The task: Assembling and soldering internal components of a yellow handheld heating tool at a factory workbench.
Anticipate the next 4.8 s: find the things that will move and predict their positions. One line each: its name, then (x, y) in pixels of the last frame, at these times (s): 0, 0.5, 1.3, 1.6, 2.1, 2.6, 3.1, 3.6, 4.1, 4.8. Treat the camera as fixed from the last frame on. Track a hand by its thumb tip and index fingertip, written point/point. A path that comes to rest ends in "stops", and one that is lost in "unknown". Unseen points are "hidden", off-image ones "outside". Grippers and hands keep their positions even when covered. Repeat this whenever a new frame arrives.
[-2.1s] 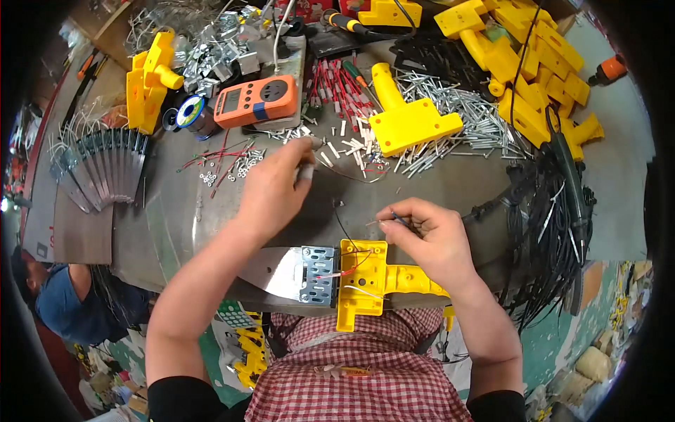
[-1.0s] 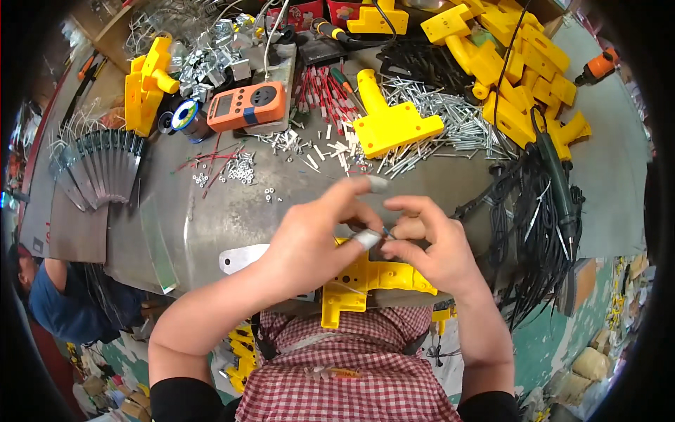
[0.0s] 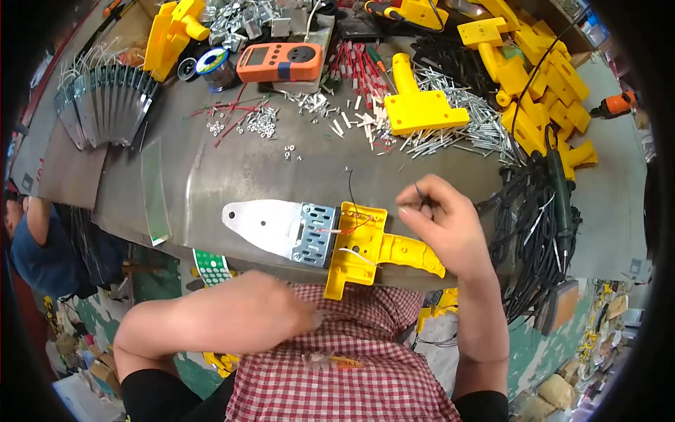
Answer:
yellow tool housing with metal heating plate: (348, 243) (347, 243) (347, 257) (349, 254) (355, 250) (353, 253) (359, 255) (355, 256) stops
black power cord: (485, 205) (454, 196) (445, 196) (447, 197) (448, 195) (444, 195) (440, 197) (436, 201) (442, 194) (443, 188)
left hand: (286, 341)/(307, 336) (319, 266)/(326, 248) (323, 232)/(327, 220) (332, 229)/(337, 183) (336, 228)/(335, 175) (336, 228)/(335, 200) (339, 226)/(326, 190) (339, 223)/(327, 184) (339, 217)/(332, 168) (339, 219)/(325, 166)
right hand: (405, 209)/(404, 201) (365, 195)/(368, 194) (343, 239)/(355, 229) (358, 235)/(361, 208) (364, 201)/(369, 187) (365, 219)/(369, 219) (360, 216)/(362, 212) (358, 216)/(358, 216) (357, 220)/(358, 214) (359, 211)/(359, 201)

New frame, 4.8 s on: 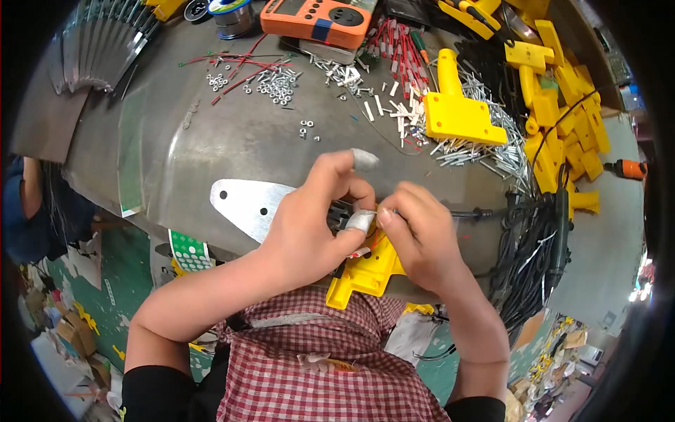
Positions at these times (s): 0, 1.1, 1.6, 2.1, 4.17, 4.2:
black power cord: (480, 214) (501, 222) (491, 219) (495, 219) (499, 222) (500, 222)
white insulating sleeve: hidden (392, 209) (384, 212) (385, 216) (390, 228) (392, 228)
left hand: (359, 222)/(357, 158) (398, 192)/(403, 171) (397, 186)/(396, 166) (390, 144)/(392, 132) (378, 204)/(382, 194) (373, 210)/(376, 197)
right hand: (382, 217)/(385, 204) (438, 200)/(425, 190) (412, 203)/(403, 191) (404, 201)/(401, 193) (407, 209)/(415, 201) (408, 207)/(418, 199)

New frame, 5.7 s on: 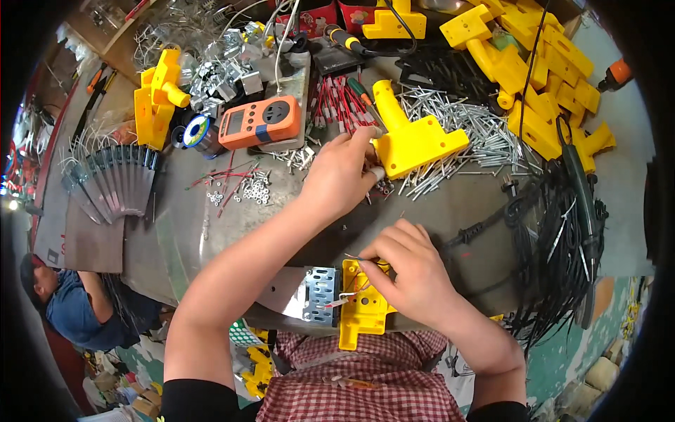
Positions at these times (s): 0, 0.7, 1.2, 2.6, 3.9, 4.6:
white insulating sleeve: hidden hidden hidden (367, 252) (385, 242) (396, 247)
left hand: (371, 173)/(376, 135) (340, 181)/(361, 163) (335, 200)/(343, 185) (346, 255)/(355, 243) (222, 139)/(211, 112) (215, 79)/(217, 75)
right hand: (366, 265)/(376, 261) (366, 266)/(376, 260) (371, 262)/(381, 256) (381, 266)/(386, 259) (401, 248)/(396, 233) (231, 52)/(244, 41)

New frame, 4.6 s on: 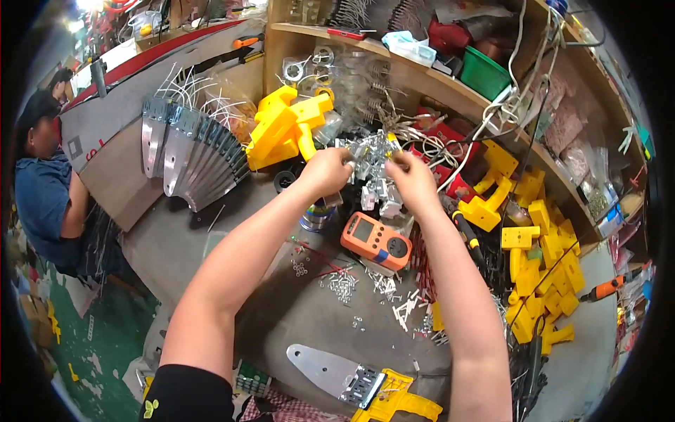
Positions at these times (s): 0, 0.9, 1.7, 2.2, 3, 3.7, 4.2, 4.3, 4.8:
bundle of short sleeved wires: (397, 127) (388, 117) (384, 123) (379, 123) (371, 117) (370, 118) (371, 115) (370, 113) (367, 118)
left hand: (351, 167)/(350, 161) (356, 194)/(353, 183) (364, 136)/(362, 125) (359, 135)/(362, 141) (354, 130)/(354, 127) (356, 140)/(352, 137) (353, 138)/(356, 133) (355, 137)/(356, 132) (349, 133)/(343, 134)
right hand: (385, 165)/(393, 159) (369, 125)/(375, 129) (379, 135)/(376, 141) (380, 139)/(376, 141) (374, 137)/(369, 136) (370, 135)/(366, 135) stops

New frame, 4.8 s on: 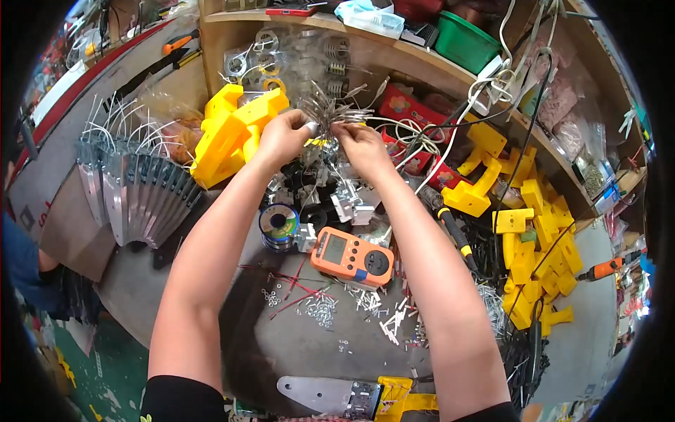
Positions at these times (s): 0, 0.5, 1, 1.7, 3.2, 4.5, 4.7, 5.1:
white and metal thermostat switch: (306, 237) (306, 237) hidden hidden hidden outside outside outside
left hand: (312, 127)/(306, 128) (298, 155)/(309, 139) (313, 145)/(342, 131) (309, 305)/(333, 293) (344, 419)/(351, 372) outside/(367, 408) outside/(369, 400) outside/(372, 399)
right hand: (333, 126)/(330, 126) (357, 195)/(355, 177) (290, 231)/(298, 219) (439, 364)/(440, 336) (444, 415)/(436, 407) outside/(409, 405) outside/(397, 409) outside/(361, 420)

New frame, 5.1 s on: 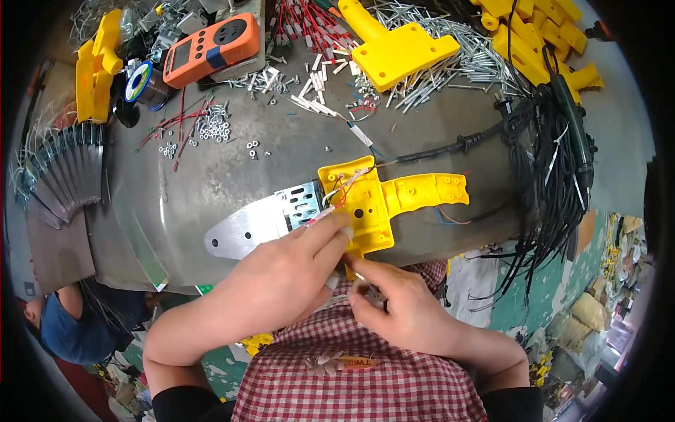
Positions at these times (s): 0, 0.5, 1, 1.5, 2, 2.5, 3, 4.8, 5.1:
yellow tool housing with metal heating plate: (346, 203) (342, 208) (343, 208) (342, 204) (344, 203) (345, 196) (337, 213) stops
white and metal thermostat switch: (366, 287) (380, 299) (384, 269) (379, 238) (379, 222) (365, 235) stops
yellow and black soldering iron: outside outside outside outside outside outside outside (418, 6) (414, 6)
left hand: (321, 291)/(338, 224) (315, 307)/(353, 262) (320, 302)/(341, 274) (326, 293)/(345, 265) (330, 290)/(328, 273) (335, 284)/(347, 255) (285, 212)/(285, 195) (304, 131)/(285, 115) (305, 132)/(287, 116)
right hand: (348, 308)/(344, 263) (378, 312)/(397, 265) (387, 289)/(403, 241) (377, 250)/(386, 217) (376, 245)/(396, 223) (388, 243)/(378, 230) (385, 225)/(377, 206) outside outside

